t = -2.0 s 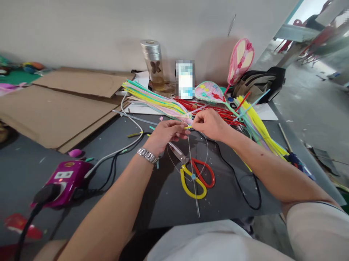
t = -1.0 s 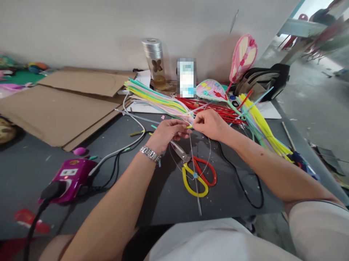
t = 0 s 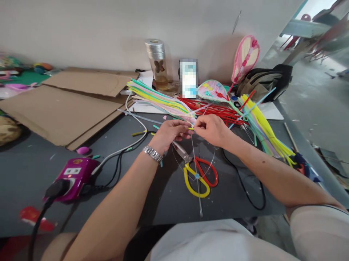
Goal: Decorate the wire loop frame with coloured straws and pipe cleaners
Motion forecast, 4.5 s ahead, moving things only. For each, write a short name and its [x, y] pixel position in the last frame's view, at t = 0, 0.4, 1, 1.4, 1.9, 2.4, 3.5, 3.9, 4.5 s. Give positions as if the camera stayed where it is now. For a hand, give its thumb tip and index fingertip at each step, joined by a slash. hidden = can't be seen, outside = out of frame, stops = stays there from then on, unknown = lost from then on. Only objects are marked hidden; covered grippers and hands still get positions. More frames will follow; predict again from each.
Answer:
wire loop frame: [194, 154] [194, 153] [195, 156] [199, 159] [201, 160] [201, 161] [201, 161] [200, 163] [198, 167]
yellow pipe cleaner: [220, 144] [224, 141] [233, 144] [234, 134] [225, 140] [226, 147] [253, 178] [252, 185] [250, 193]
left hand: [190, 129]/[190, 127] [191, 125]/[191, 126] [194, 128]/[192, 129] [196, 130]/[195, 129] [197, 130]/[197, 130] [199, 132]/[198, 132] [197, 138]/[200, 133] [195, 138]/[199, 136] [195, 141]/[198, 141]
right hand: [197, 128]/[197, 132] [206, 131]/[205, 136] [215, 129]/[213, 130] [219, 123]/[217, 124] [209, 137]/[209, 135] [206, 142]/[206, 139] [214, 137]/[211, 138] [213, 141]/[209, 142] [209, 147]/[206, 147]

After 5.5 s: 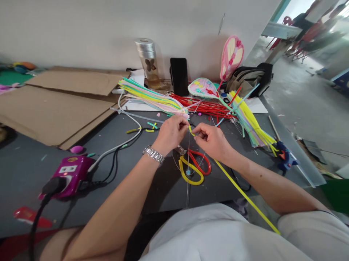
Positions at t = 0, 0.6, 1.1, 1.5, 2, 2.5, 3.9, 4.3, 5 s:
yellow pipe cleaner: [232, 180] [226, 175] [222, 166] [224, 166] [223, 166] [222, 169] [217, 170] [220, 169] [221, 160]
left hand: [186, 127]/[189, 128] [188, 127]/[188, 130] [191, 130]/[190, 132] [192, 131]/[188, 134] [190, 132]/[188, 134] [192, 132]/[186, 134] [194, 132]/[190, 133] [193, 132]/[188, 134] [191, 126]/[186, 129]
right hand: [196, 138]/[193, 135] [200, 138]/[191, 135] [200, 140]/[191, 138] [200, 141]/[192, 140] [199, 141]/[192, 141] [198, 142]/[191, 141] [194, 131]/[195, 133] [193, 131]/[195, 134] [194, 122]/[195, 130]

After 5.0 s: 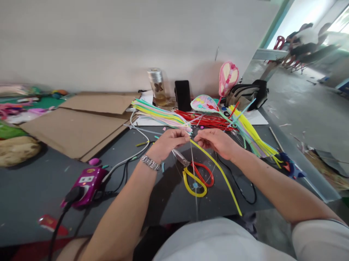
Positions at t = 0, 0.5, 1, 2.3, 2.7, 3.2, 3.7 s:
wire loop frame: [193, 163] [187, 147] [183, 181] [177, 188] [173, 192] [171, 201] [173, 200]
yellow pipe cleaner: [221, 171] [194, 148] [206, 199] [195, 212] [201, 217] [196, 228] [198, 229]
left hand: [193, 140]/[189, 142] [182, 141]/[179, 138] [160, 191]/[156, 187] [160, 202]/[158, 199] [158, 200]/[154, 199] [156, 201]/[152, 205] [157, 202]/[153, 202]
right hand: [196, 136]/[197, 143] [196, 148]/[195, 158] [174, 208]/[170, 198] [157, 195]/[158, 195] [156, 200]/[160, 196] [152, 201]/[159, 197] [152, 196]/[158, 194]

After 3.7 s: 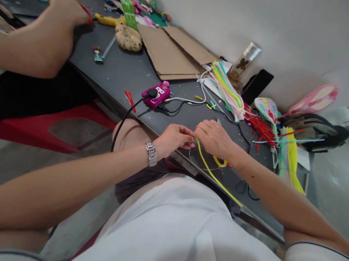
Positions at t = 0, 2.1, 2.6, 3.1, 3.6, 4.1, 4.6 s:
yellow pipe cleaner: [214, 178] [210, 176] [202, 161] [201, 159] [199, 158] stops
blue hot glue gun: hidden hidden [220, 155] [213, 154] [211, 154] stops

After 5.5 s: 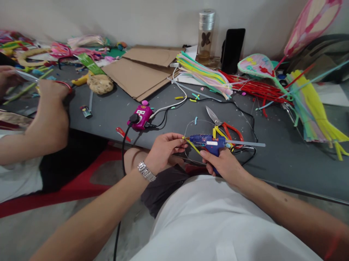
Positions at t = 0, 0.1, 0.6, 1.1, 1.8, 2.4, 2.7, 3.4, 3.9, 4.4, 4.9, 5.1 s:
wire loop frame: [198, 141] [198, 141] [199, 141] [198, 142] [199, 143] [200, 143] [203, 142] [201, 139] [186, 137] stops
yellow pipe cleaner: [200, 154] [200, 154] [199, 153] [199, 153] [202, 156] [211, 164] [215, 167] [210, 165] [204, 163] stops
blue hot glue gun: [211, 144] [211, 144] [211, 144] [211, 144] [213, 144] [224, 141] [298, 128] [293, 136] [287, 136] stops
left hand: [188, 140]/[184, 139] [188, 140]/[184, 139] [188, 141]/[184, 139] [188, 141]/[184, 139] [188, 141]/[184, 139] [188, 141]/[184, 139] [187, 142]/[183, 139] [183, 138]/[180, 136] [172, 132]/[171, 131] [170, 136]/[173, 133] [169, 137]/[172, 135] [168, 137]/[172, 137]
right hand: [199, 152]/[205, 160] [199, 152]/[205, 160] [199, 151]/[204, 159] [199, 151]/[205, 159] [201, 152]/[207, 158] [210, 148]/[214, 156] [274, 134]/[281, 135] [292, 138]/[297, 139] [186, 133]/[184, 134] [182, 134]/[180, 137] stops

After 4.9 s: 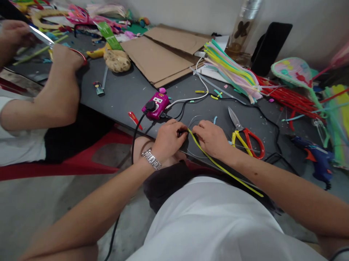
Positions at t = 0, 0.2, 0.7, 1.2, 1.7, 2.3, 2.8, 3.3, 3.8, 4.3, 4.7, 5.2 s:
wire loop frame: [201, 138] [201, 138] [201, 138] [201, 139] [200, 139] [201, 140] [201, 140] [202, 139] [206, 140] [209, 139] [211, 132] [210, 132]
yellow pipe cleaner: [220, 167] [221, 169] [221, 168] [223, 168] [224, 168] [225, 166] [225, 168] [226, 169] [222, 168] [222, 173] [223, 174] [193, 138]
left hand: [185, 133]/[187, 132] [184, 133]/[187, 133] [185, 133]/[187, 132] [185, 134]/[186, 135] [184, 125]/[185, 126] [185, 128]/[186, 132] [185, 130]/[187, 133] [188, 131]/[188, 130] [189, 129]/[189, 132] [190, 136]/[190, 135] stops
right hand: [198, 132]/[194, 136] [198, 132]/[194, 135] [198, 132]/[194, 135] [198, 133]/[193, 135] [198, 133]/[193, 135] [200, 133]/[193, 134] [200, 133]/[193, 134] [199, 132]/[193, 133] [202, 132]/[196, 134] [198, 138]/[198, 139] [197, 142]/[199, 142] [197, 145]/[195, 145]

